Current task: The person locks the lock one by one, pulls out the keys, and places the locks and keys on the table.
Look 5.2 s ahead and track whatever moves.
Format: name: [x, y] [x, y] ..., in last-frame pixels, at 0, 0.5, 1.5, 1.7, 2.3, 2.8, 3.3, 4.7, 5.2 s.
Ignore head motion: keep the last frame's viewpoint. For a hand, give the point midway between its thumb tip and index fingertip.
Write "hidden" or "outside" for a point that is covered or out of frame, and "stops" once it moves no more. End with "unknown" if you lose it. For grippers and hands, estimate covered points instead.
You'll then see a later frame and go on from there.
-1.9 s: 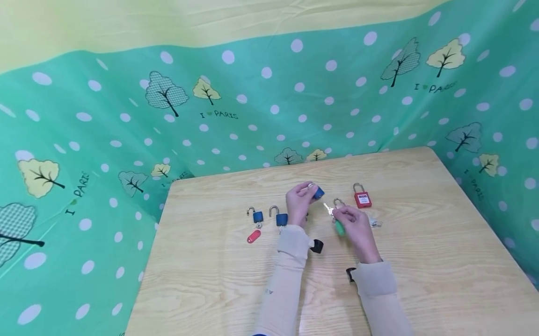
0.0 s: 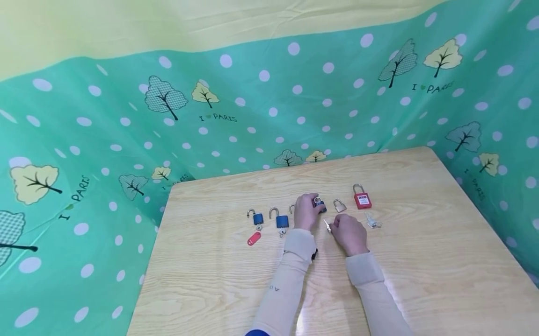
key with green tag: [328, 227] [331, 230] hidden hidden [339, 238] stops
black padlock: [292, 209] [296, 210] [302, 213] [302, 213] [302, 213] [303, 215] [303, 211] stops
left hand: [320, 200] [317, 199] [301, 211] [301, 211] [301, 211] [299, 206] [294, 201] [298, 197] [298, 196]
right hand: [331, 230] [332, 226] [303, 214] [300, 215] [299, 216] [301, 221] [302, 217] [300, 214] [301, 219]

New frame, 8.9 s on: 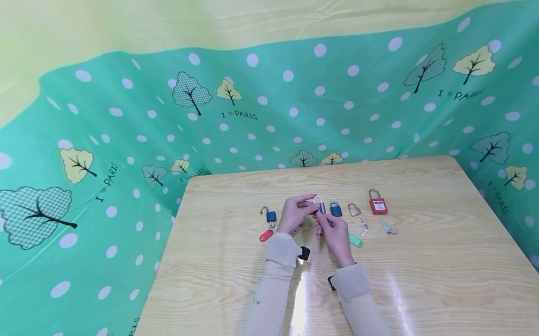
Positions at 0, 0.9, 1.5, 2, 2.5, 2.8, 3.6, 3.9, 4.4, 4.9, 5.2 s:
blue padlock: [286, 216] [286, 216] [286, 216] [286, 216] [286, 216] [286, 216] [286, 216] [286, 216] [266, 224] stops
left hand: [316, 201] [314, 198] [313, 198] [317, 205] [316, 209] [315, 209] [303, 206] [294, 206] [287, 212] stops
right hand: [314, 216] [320, 219] [322, 225] [324, 235] [323, 238] [323, 238] [319, 230] [311, 223] [297, 225] [292, 227] [293, 230]

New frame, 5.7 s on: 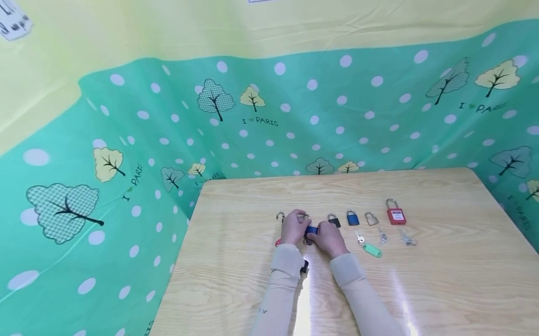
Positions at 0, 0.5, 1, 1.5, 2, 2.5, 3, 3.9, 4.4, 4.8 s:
blue padlock: [312, 230] [314, 227] [316, 227] [314, 229] [316, 228] [317, 229] [320, 226] [327, 217] stops
silver key with ring: [309, 241] [313, 239] [315, 239] [314, 239] [315, 238] [315, 238] [318, 236] [321, 232] [323, 230] [327, 228]
left hand: [307, 218] [307, 214] [307, 213] [308, 212] [311, 209] [312, 210] [314, 208] [318, 206] stops
right hand: [311, 238] [312, 232] [313, 230] [313, 230] [313, 228] [313, 228] [315, 224] [318, 224] [322, 218] [325, 216]

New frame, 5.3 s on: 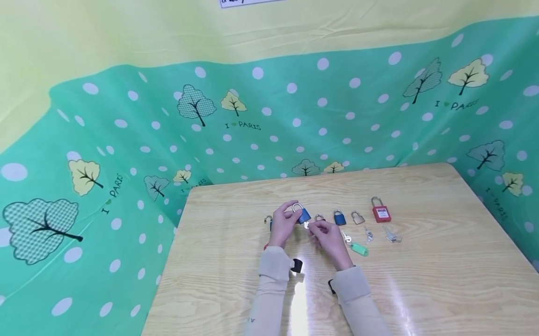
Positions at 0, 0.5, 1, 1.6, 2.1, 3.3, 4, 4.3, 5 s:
blue padlock: [303, 215] [291, 207] [292, 212] [295, 222] [297, 221] stops
silver key with ring: [307, 226] [309, 223] [312, 230] [306, 243] [304, 242] [303, 243] hidden hidden hidden
blue padlock: [270, 223] [270, 223] [270, 223] [270, 223] [270, 223] [270, 223] [266, 230] [261, 226] [256, 223]
left hand: [297, 206] [285, 200] [286, 204] [293, 212] [294, 212] [295, 217] [278, 219] [276, 222] [275, 223]
right hand: [306, 227] [310, 228] [310, 231] [308, 248] [307, 247] [306, 246] [287, 234] [278, 233] [274, 236]

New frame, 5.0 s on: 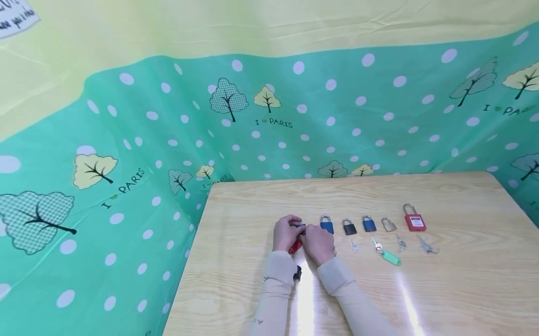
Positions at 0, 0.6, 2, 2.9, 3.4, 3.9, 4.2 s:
blue padlock: [299, 227] [300, 225] [308, 228] [309, 225] [310, 224] [313, 219] [316, 216]
key with red tag: [295, 246] [295, 244] [307, 245] [316, 245] [316, 243] [318, 235] [322, 234]
left hand: [301, 225] [302, 225] [299, 218] [305, 215] [307, 214] [309, 211] [311, 207]
right hand: [301, 238] [302, 237] [305, 240] [306, 237] [306, 235] [309, 226] [311, 222]

